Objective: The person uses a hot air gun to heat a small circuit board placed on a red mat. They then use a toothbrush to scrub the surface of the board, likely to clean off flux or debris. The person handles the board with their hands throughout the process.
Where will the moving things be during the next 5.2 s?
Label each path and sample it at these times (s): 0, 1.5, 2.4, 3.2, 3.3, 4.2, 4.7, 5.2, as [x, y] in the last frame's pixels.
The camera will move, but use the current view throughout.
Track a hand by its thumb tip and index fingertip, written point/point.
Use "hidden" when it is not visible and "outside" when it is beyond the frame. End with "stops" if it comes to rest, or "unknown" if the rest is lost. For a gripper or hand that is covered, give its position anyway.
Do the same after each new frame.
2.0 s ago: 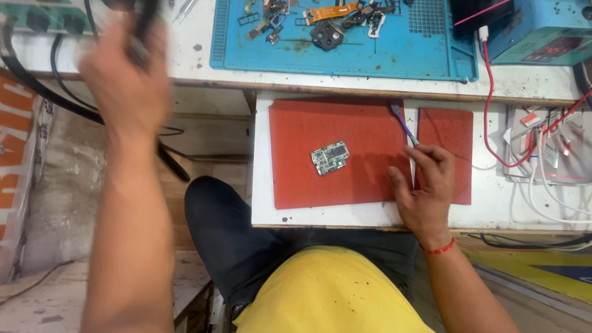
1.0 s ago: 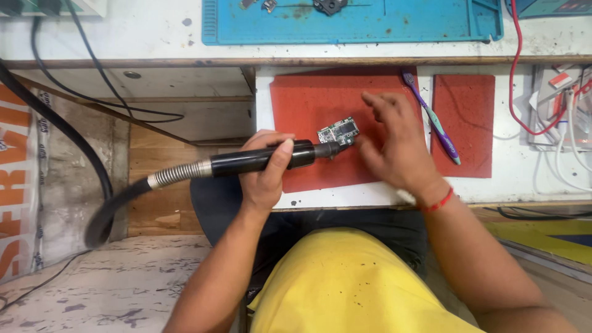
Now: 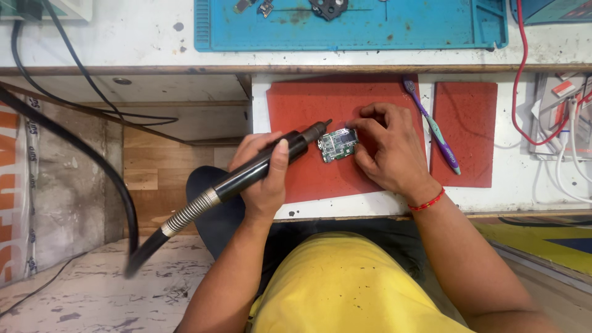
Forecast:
black hot air gun: [264, 163] [274, 174] [274, 175] [272, 171] [277, 176] [267, 169] [275, 175] [267, 174]
left hand: [283, 143]/[281, 137] [302, 160]/[298, 150] [304, 162]/[299, 149] [300, 153]/[294, 145] [307, 163]/[301, 150] [295, 150]/[287, 140] [311, 164]/[301, 148] [297, 158]/[292, 146]
right hand: [360, 147]/[352, 124] [357, 153]/[353, 119] [363, 149]/[352, 122] [367, 143]/[352, 123] [367, 143]/[352, 122] [362, 141]/[352, 121] [361, 140]/[350, 121] [350, 161]/[345, 124]

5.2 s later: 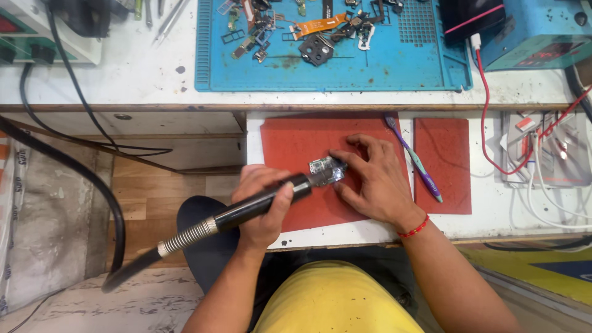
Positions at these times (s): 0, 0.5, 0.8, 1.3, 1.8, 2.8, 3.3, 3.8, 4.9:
left hand: [292, 187]/[287, 175] [282, 175]/[276, 167] [292, 184]/[285, 173] [301, 194]/[292, 180] [296, 186]/[286, 175] [293, 185]/[286, 176] [291, 182]/[282, 170] [303, 190]/[295, 176] [305, 192]/[297, 179]
right hand: [342, 187]/[336, 153] [348, 185]/[338, 157] [353, 174]/[344, 153] [353, 175]/[344, 154] [354, 176]/[344, 156] [355, 181]/[341, 154] [357, 172]/[351, 151] [356, 176]/[344, 154] [353, 175]/[344, 154]

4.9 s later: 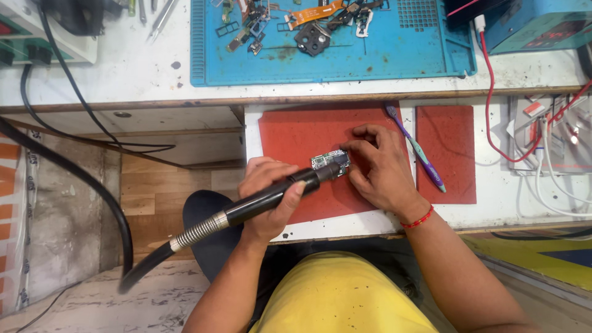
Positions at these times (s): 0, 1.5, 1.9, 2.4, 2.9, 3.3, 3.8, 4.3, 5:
black hot air gun: [272, 196] [264, 196] [266, 195] [271, 197] [266, 190] [263, 191] [259, 190] [258, 193] [254, 197]
left hand: [305, 187]/[297, 173] [294, 184]/[288, 172] [300, 185]/[292, 172] [305, 188]/[297, 174] [294, 173]/[286, 164] [291, 174]/[283, 165] [286, 177]/[280, 166] [285, 177]/[280, 168] [281, 182]/[277, 171]

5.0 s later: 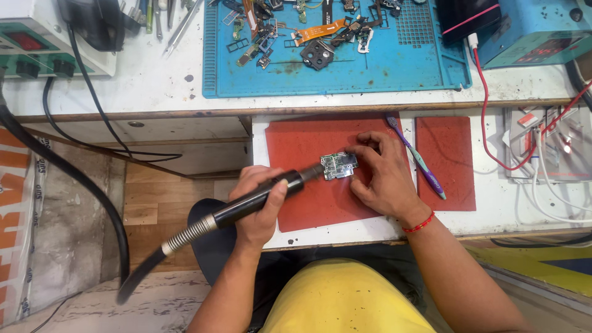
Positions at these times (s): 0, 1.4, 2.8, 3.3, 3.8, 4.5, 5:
black hot air gun: [259, 199] [268, 202] [260, 194] [261, 196] [265, 201] [271, 202] [268, 197]
left hand: [286, 184]/[282, 174] [300, 192]/[293, 179] [283, 175]/[276, 167] [285, 182]/[281, 172] [292, 189]/[287, 177] [300, 192]/[293, 179] [294, 184]/[288, 173]
right hand: [356, 177]/[349, 149] [353, 169]/[350, 149] [350, 176]/[342, 149] [356, 170]/[350, 142] [357, 165]/[355, 142] [350, 172]/[346, 152] [350, 172]/[345, 152]

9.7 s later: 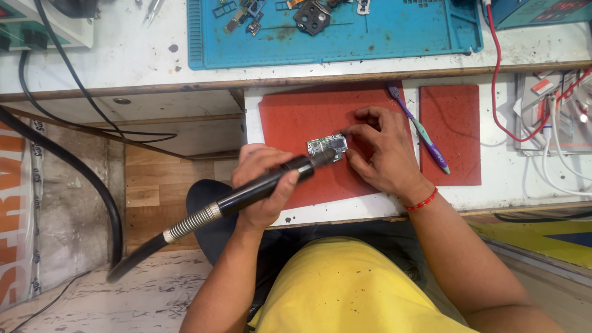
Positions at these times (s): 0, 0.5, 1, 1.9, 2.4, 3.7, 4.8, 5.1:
black hot air gun: [265, 186] [267, 182] [259, 177] [258, 176] [259, 180] [258, 181] [250, 179] [258, 184]
left hand: [297, 175]/[289, 160] [294, 168]/[286, 156] [287, 160]/[280, 151] [283, 158]/[274, 147] [290, 164]/[281, 154] [285, 163]/[277, 154] [274, 159]/[269, 150] [291, 172]/[287, 160]

